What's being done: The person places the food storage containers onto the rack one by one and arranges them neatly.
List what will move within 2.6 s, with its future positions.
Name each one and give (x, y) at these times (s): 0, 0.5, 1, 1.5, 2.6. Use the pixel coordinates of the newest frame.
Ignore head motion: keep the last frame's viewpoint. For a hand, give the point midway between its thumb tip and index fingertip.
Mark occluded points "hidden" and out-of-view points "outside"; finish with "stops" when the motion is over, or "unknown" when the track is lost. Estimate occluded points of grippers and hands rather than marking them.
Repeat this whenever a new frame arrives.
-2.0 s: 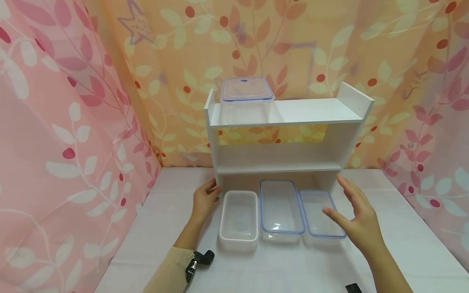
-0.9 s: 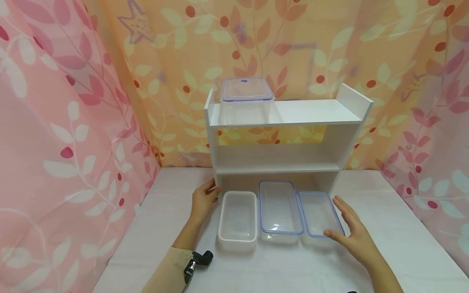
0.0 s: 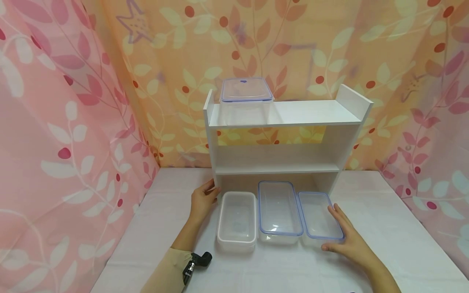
clear container with plain blue-rimmed lid: (320, 218) (320, 218) (320, 218) (322, 218) (330, 213)
right hand: (326, 228) (326, 231) (326, 230) (327, 229) (338, 224)

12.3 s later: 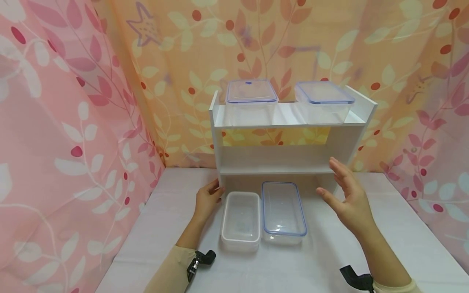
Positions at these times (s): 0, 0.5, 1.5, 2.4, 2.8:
right hand: (324, 179) (313, 193) (300, 211) (297, 220) (292, 225)

